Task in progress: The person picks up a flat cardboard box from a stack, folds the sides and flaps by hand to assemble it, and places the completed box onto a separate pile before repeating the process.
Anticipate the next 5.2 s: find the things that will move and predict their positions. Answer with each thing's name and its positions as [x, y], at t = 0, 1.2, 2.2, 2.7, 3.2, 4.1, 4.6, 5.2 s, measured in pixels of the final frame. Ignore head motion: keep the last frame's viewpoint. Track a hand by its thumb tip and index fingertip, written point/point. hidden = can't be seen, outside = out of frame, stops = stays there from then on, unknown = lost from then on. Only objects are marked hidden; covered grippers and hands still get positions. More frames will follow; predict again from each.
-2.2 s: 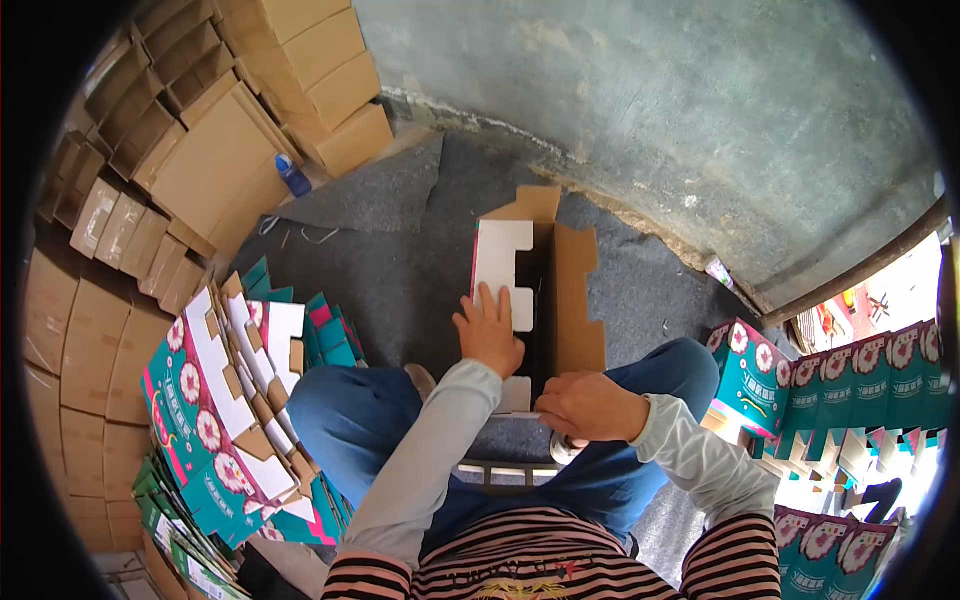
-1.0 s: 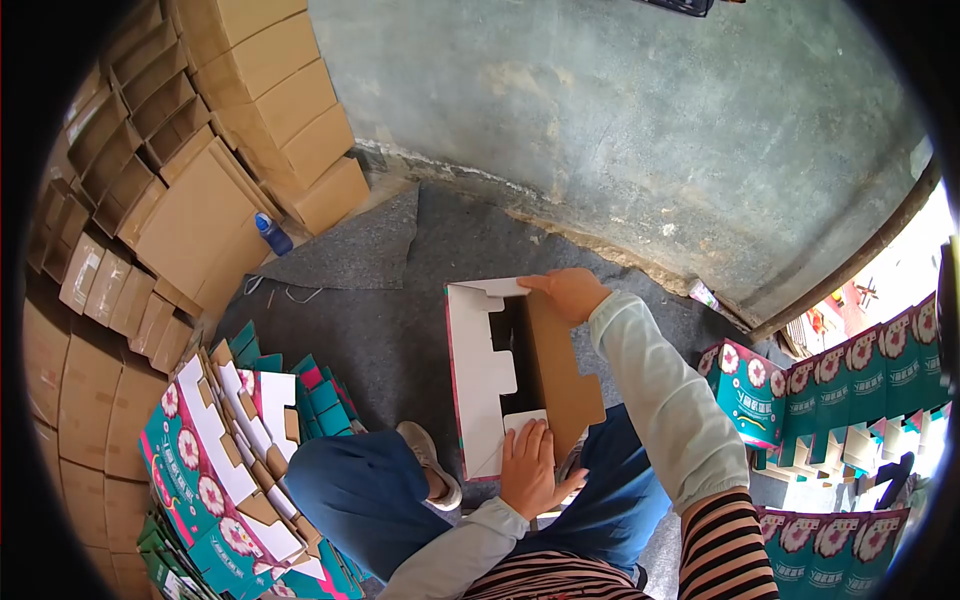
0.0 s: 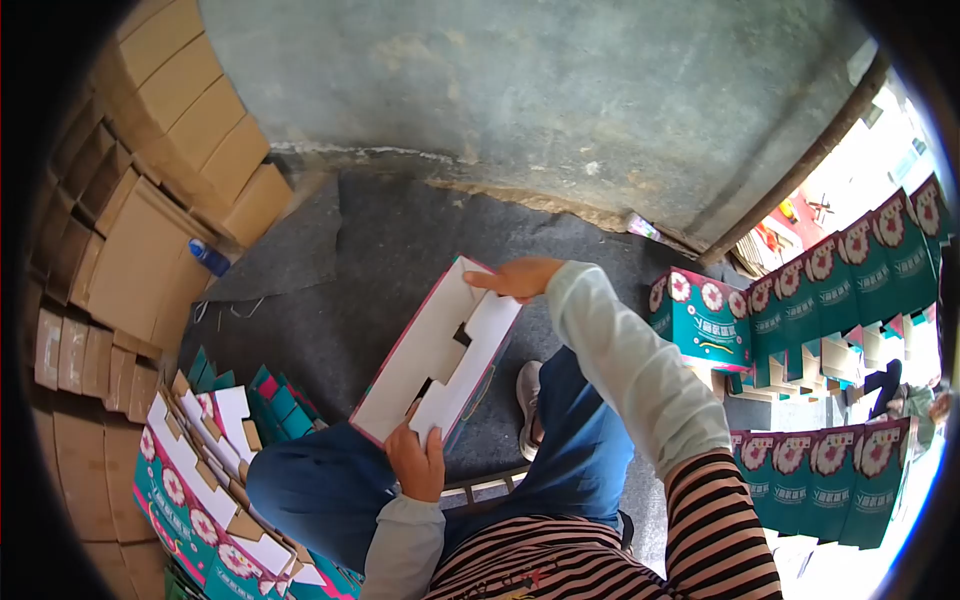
teal and pink cardboard gift box: [438, 357] [424, 358] [435, 361] [467, 380] [423, 329] [459, 359] [453, 350] [451, 361]
left hand: [435, 434]/[416, 411] [450, 432]/[418, 400] [335, 423]/[372, 423] [381, 417]/[399, 411] [314, 415]/[329, 391] [381, 385]/[369, 392] [377, 378]/[362, 388] [397, 379]/[387, 389]
right hand: [467, 278]/[517, 309] [494, 358]/[454, 317] [485, 239]/[485, 263] [496, 265]/[497, 288] [522, 281]/[516, 280] [508, 309]/[520, 307] [506, 300]/[513, 292] [490, 312]/[485, 287]

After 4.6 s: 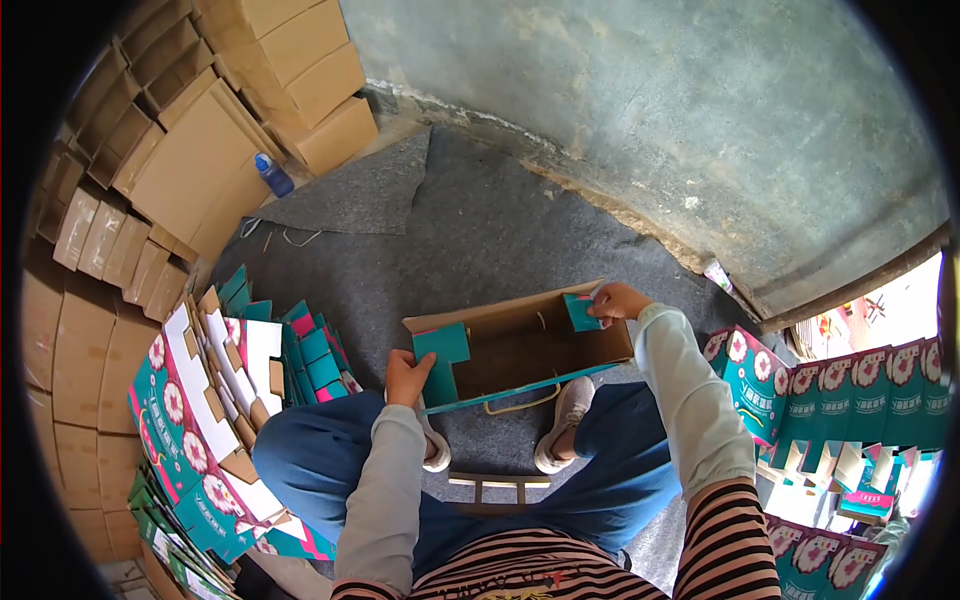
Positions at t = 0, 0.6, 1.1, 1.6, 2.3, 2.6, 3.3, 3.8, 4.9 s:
teal and pink cardboard gift box: [519, 349] [519, 363] [505, 361] [504, 363] [501, 361] [504, 359] [501, 360] [501, 360] [513, 352]
left hand: [431, 355]/[410, 360] [459, 368]/[443, 372] [406, 371]/[406, 366] [424, 377]/[415, 361] [445, 378]/[414, 354] [449, 380]/[413, 351] [457, 391]/[419, 367] [458, 391]/[417, 368] [450, 372]/[416, 357]
right hand: [587, 314]/[594, 308] [571, 324]/[574, 297] [554, 348]/[557, 303] [554, 351]/[545, 301] [552, 348]/[543, 303] [553, 348]/[543, 302] [552, 347]/[542, 300] [552, 346]/[540, 298] [584, 344]/[607, 331]

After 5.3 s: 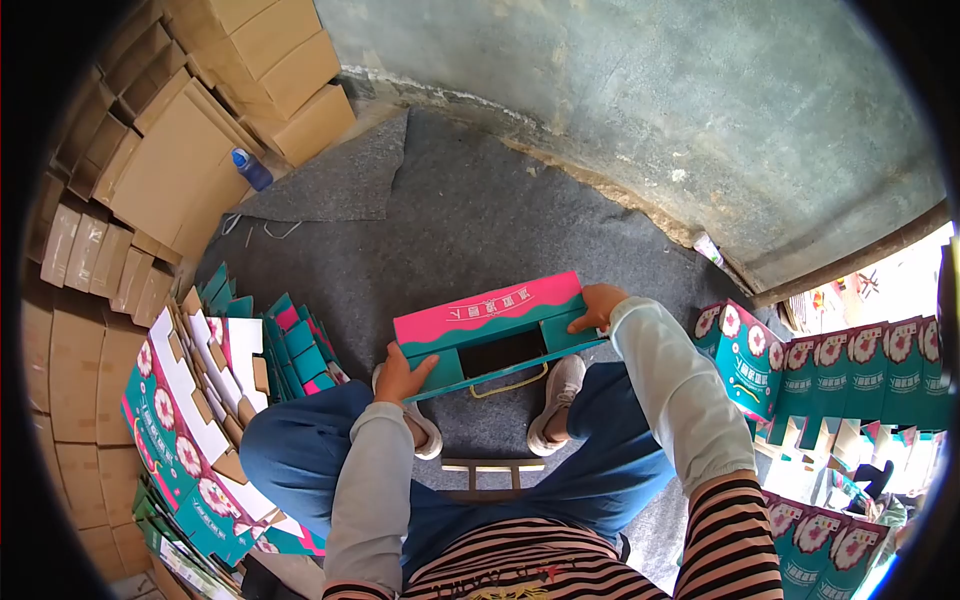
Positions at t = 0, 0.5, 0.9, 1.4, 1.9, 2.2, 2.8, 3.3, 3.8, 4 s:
teal and pink cardboard gift box: [497, 336] [497, 336] [496, 335] [494, 338] [495, 335] [495, 329] [655, 204] [755, 353] [765, 348] [766, 352]
left hand: [434, 359]/[398, 346] [431, 356]/[401, 346] [386, 333]/[406, 346] [426, 396]/[412, 356] [422, 360]/[406, 354] [430, 356]/[417, 349] [595, 225]/[580, 169] [705, 363]/[708, 337] [719, 390]/[722, 360] [724, 396]/[725, 365]
right hand: [571, 335]/[587, 312] [572, 329]/[590, 311] [570, 289]/[578, 306] [611, 348]/[597, 318] [581, 286]/[577, 297] [568, 284]/[568, 290] [766, 265]/[741, 248] [806, 426]/[799, 412] [797, 421]/[792, 423] [796, 405]/[805, 415]

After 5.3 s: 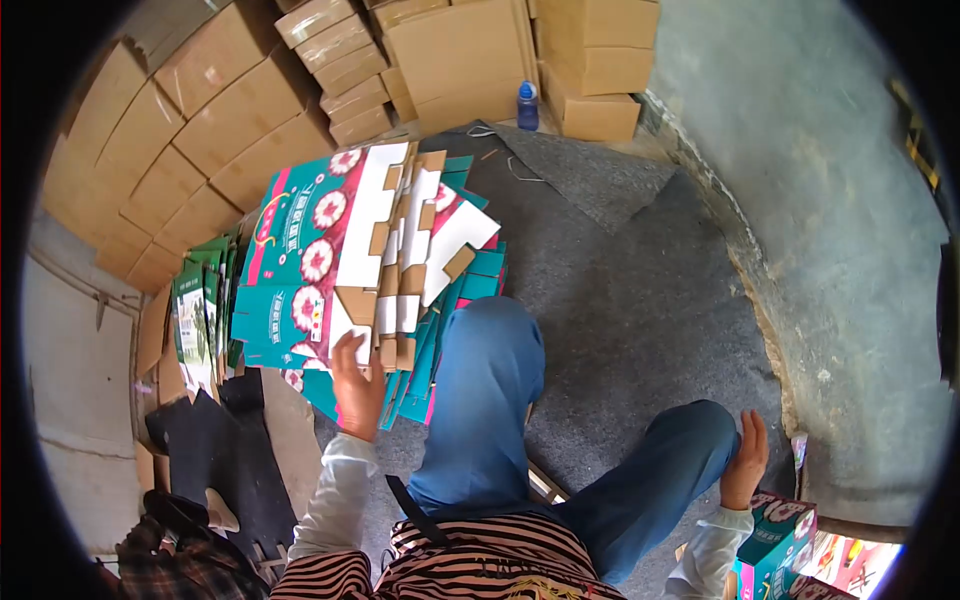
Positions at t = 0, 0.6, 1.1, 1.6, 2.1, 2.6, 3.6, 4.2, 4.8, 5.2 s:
teal and pink cardboard gift box: [318, 252] [311, 262] [292, 233] [491, 246] [582, 352] [597, 363] [672, 399] [676, 437] [659, 364] [668, 337]
left hand: [374, 357]/[363, 341] [329, 350]/[339, 353] [301, 280]/[310, 276] [316, 321]/[352, 276] [475, 333]/[525, 329] [569, 289]/[590, 338] [650, 394]/[640, 381] [655, 423]/[654, 412] unknown
right hand: [741, 437]/[748, 416] [725, 416]/[730, 395] [679, 400]/[681, 378] [639, 330]/[680, 283] [699, 456]/[726, 410] [680, 430]/[681, 401] [705, 382]/[692, 385] [731, 402]/[741, 368] [725, 391]/[730, 393] [714, 382]/[721, 392]

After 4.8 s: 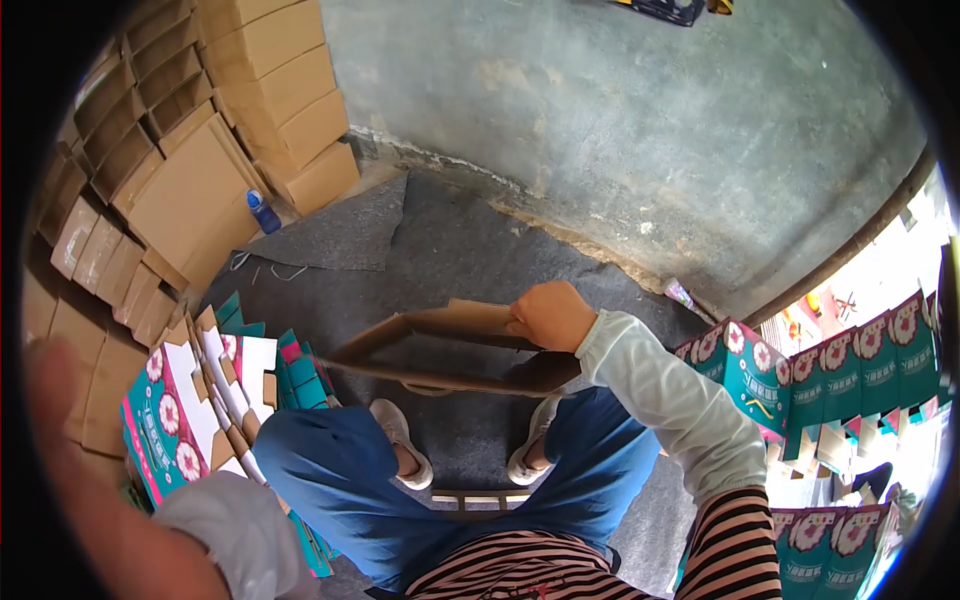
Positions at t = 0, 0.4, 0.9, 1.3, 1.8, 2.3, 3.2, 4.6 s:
teal and pink cardboard gift box: [450, 351] [439, 324] [452, 347] [478, 356] [476, 366] [455, 352] [470, 352] [478, 357]
right hand: [513, 328]/[523, 324] [499, 329]/[518, 329] [491, 342]/[505, 345] [496, 361]/[506, 363] [489, 371]/[499, 372] [487, 361]/[497, 352] [507, 322]/[516, 311] [478, 270]/[490, 243]

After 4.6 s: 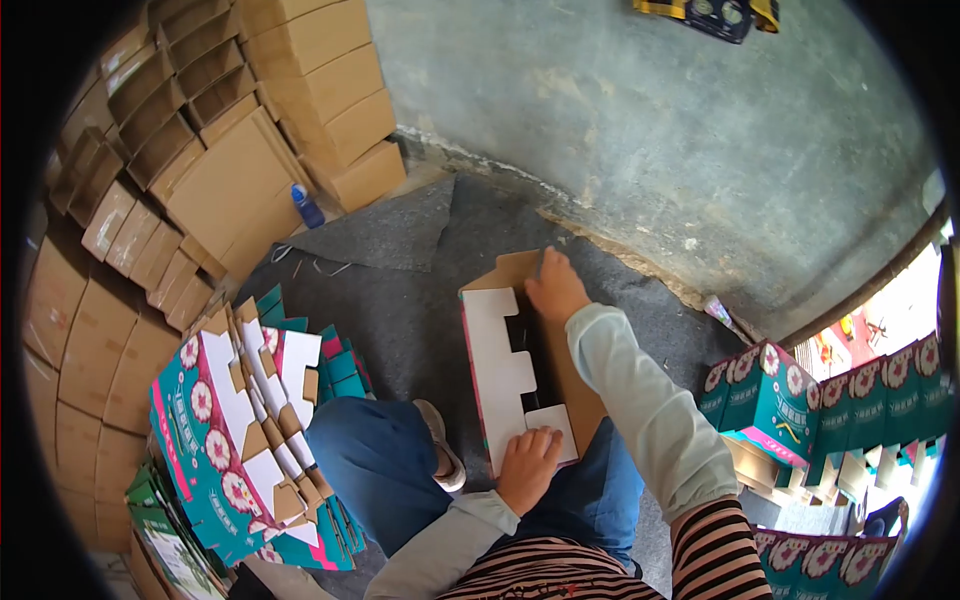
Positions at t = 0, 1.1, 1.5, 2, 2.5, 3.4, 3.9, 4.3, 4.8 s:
teal and pink cardboard gift box: [528, 367] [525, 363] [522, 362] [516, 353] [520, 352] [528, 349] [526, 349] [525, 356] [526, 297]
left hand: [552, 454]/[559, 432] [505, 445]/[505, 429] [485, 431]/[486, 413] [495, 405]/[474, 373] [511, 415]/[498, 379] [510, 414]/[505, 382] [510, 410]/[492, 375] [409, 369]/[443, 380] [408, 355]/[433, 341]
right hand: [533, 281]/[545, 255] [606, 322]/[608, 326] [618, 340]/[610, 345] [574, 362]/[569, 308] [577, 370]/[564, 329] [576, 378]/[567, 343] [581, 343]/[588, 322] [600, 284]/[591, 306] [647, 255]/[614, 266]

